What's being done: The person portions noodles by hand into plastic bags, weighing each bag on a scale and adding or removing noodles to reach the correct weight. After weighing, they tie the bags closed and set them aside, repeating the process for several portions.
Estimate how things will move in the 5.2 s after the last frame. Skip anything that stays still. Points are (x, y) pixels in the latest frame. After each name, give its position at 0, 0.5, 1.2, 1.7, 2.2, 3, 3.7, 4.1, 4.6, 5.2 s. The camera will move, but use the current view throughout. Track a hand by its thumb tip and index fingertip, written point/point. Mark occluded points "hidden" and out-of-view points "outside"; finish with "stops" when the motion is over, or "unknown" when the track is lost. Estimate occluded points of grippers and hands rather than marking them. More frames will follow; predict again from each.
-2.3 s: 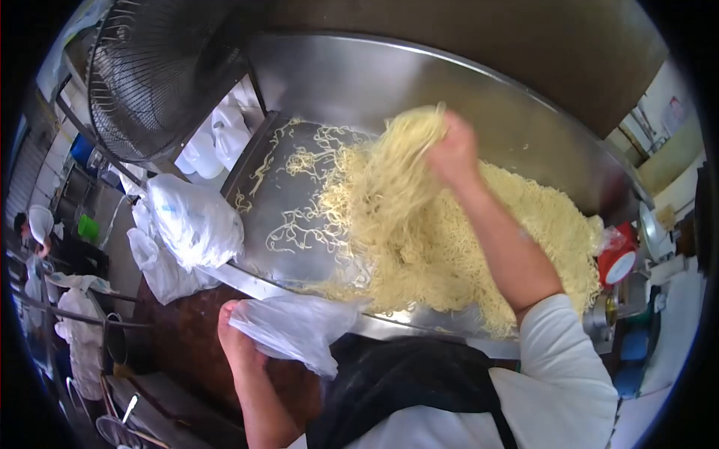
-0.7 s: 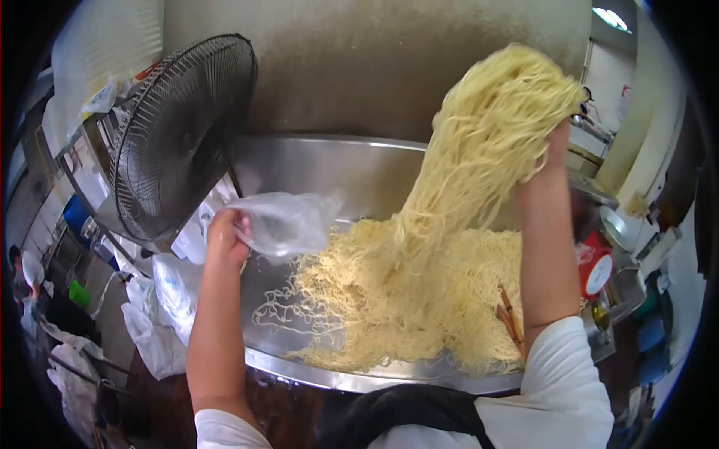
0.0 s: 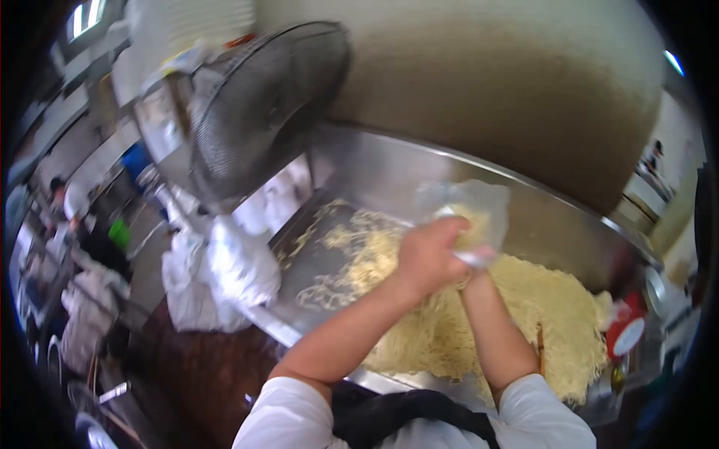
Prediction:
clear plastic bag: (466, 219) (392, 257) (320, 326) (385, 341) (378, 301) (411, 290) (388, 315) (360, 320) (359, 360) (332, 331)
portion of yellow noodles: (463, 241) (385, 306) (356, 320) (388, 284) (370, 229) (447, 208) (382, 322) (367, 322) (355, 325) (334, 327)
left hand: (476, 241)/(464, 225) (381, 250)/(382, 241) (322, 293)/(326, 264) (393, 285)/(386, 267) (324, 143)/(355, 143) (376, 125)/(388, 115) (375, 280)/(377, 279) (327, 284)/(332, 280) (376, 341)/(378, 314) (302, 329)/(300, 322)
right hand: (475, 219)/(449, 208) (378, 254)/(375, 253) (383, 315)/(383, 304) (393, 293)/(400, 258) (436, 324)/(441, 312) (491, 241)/(505, 198) (356, 334)/(351, 329) (380, 331)/(382, 306) (366, 323)/(357, 311) (378, 346)/(380, 324)

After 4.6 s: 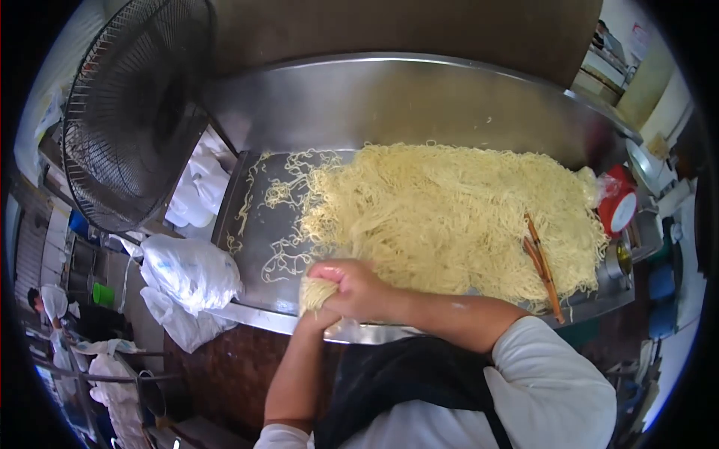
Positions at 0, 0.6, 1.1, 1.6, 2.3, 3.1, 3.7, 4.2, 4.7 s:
clear plastic bag: (343, 326) (305, 302) (314, 312) (312, 300) (302, 304) (299, 300) (326, 301) (436, 375) (624, 380)
portion of yellow noodles: (319, 294) (304, 298) (315, 305) (309, 303) (300, 307) (298, 305) (325, 308) (433, 373) (627, 382)
left hand: (351, 298)/(343, 266) (273, 315)/(269, 307) (324, 298)/(319, 282) (281, 307)/(276, 304) (276, 291)/(278, 287) (282, 296)/(274, 277) (302, 289)/(314, 293) (408, 324)/(412, 326) (571, 359)/(573, 355)
right hand: (325, 293)/(309, 284) (358, 300)/(351, 273) (318, 299)/(314, 289) (361, 230)/(370, 246) (339, 302)/(347, 296) (307, 311)/(315, 306) (346, 289)/(347, 268) (488, 364)/(479, 367) (633, 376)/(634, 381)

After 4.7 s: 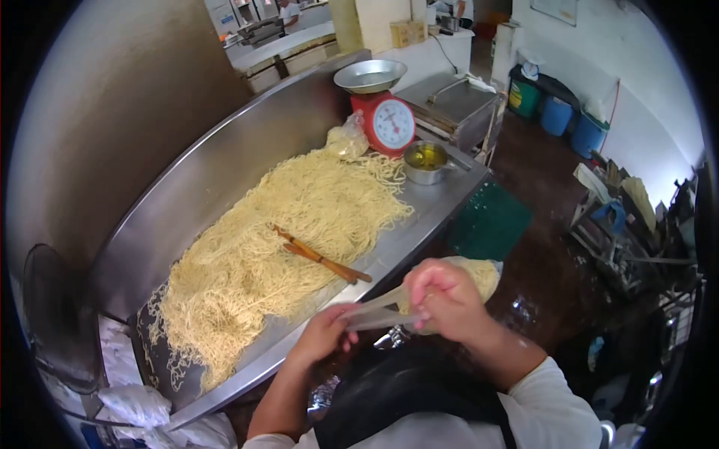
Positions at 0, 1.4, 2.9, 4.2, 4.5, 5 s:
clear plastic bag: (458, 286) (378, 47) (393, 54) (381, 189) (379, 213) (375, 213)
portion of yellow noodles: (470, 283) (380, 54) (393, 57) (385, 193) (385, 223) (392, 220)
left hand: (347, 320)/(359, 312) (337, 23)/(340, 22) (371, 39)/(356, 50) (343, 201)/(345, 200) (364, 204)/(333, 205) (377, 210)/(368, 209)
right hand: (415, 292)/(411, 300) (402, 18)/(398, 18) (424, 20)/(414, 36) (414, 165)/(394, 165) (382, 220)/(364, 198) (374, 214)/(371, 216)

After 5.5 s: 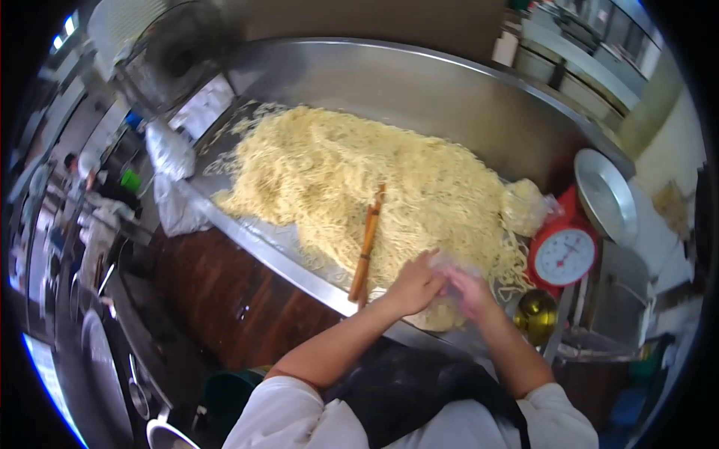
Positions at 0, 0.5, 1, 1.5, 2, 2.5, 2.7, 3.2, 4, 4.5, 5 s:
clear plastic bag: (444, 301) (450, 311) (435, 305) (443, 315) (442, 314) (430, 323) (430, 318) (433, 313) (456, 330) (280, 432) outside
portion of yellow noodles: (436, 314) (438, 308) (428, 301) (440, 319) (439, 322) (428, 329) (429, 326) (427, 315) (459, 337) (283, 434) outside
left hand: (445, 279)/(442, 264) (448, 307)/(453, 282) (445, 317)/(436, 312) (444, 299)/(448, 293) (436, 302)/(455, 283) (432, 307)/(428, 299) (438, 308)/(433, 313) (441, 309)/(439, 318) (454, 319)/(450, 316) (277, 423)/(292, 431) outside
right hand: (445, 269)/(439, 262) (457, 292)/(449, 299) (448, 310)/(441, 324) (447, 301)/(449, 305) (447, 291)/(444, 286) (435, 310)/(444, 289) (438, 313)/(442, 300) (446, 319)/(444, 303) (468, 323)/(466, 321) (276, 414)/(268, 410) (250, 435)/(248, 426)

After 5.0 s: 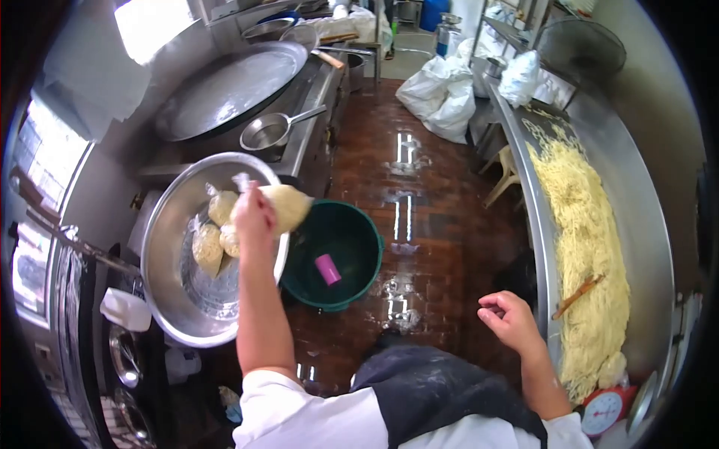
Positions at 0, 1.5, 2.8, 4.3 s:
handful of thick noodle scraps: hidden (585, 384) (621, 371) (607, 393)
left hand: (250, 181)/(259, 198) (679, 285)/(686, 290) (618, 375)/(617, 375) (624, 365)/(625, 364)
right hand: (483, 311)/(485, 302) (585, 379)/(596, 379) (612, 366)/(618, 363) (602, 390)/(604, 383)

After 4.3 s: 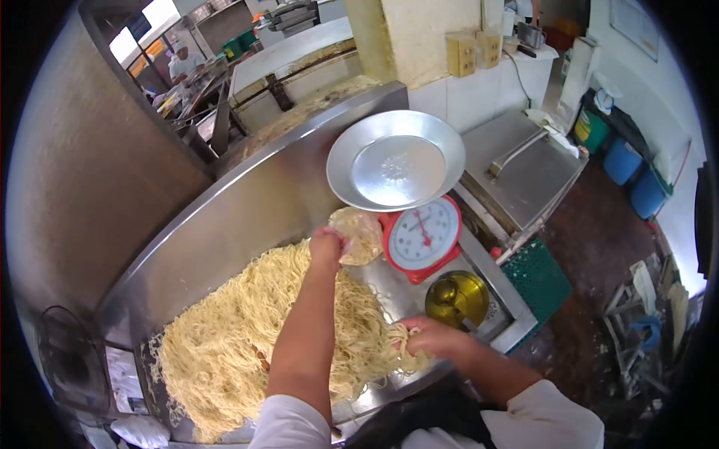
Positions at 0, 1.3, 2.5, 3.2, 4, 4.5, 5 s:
left hand: (338, 230)/(336, 223) (296, 229)/(299, 227) (305, 233)/(305, 234) (306, 236)/(306, 240) (280, 292)/(264, 281) outside outside
right hand: (399, 347)/(385, 337) (363, 281)/(366, 280) (332, 273)/(332, 272) (335, 264)/(334, 259) (339, 253)/(339, 242) (261, 404)/(249, 394) outside/(205, 448)

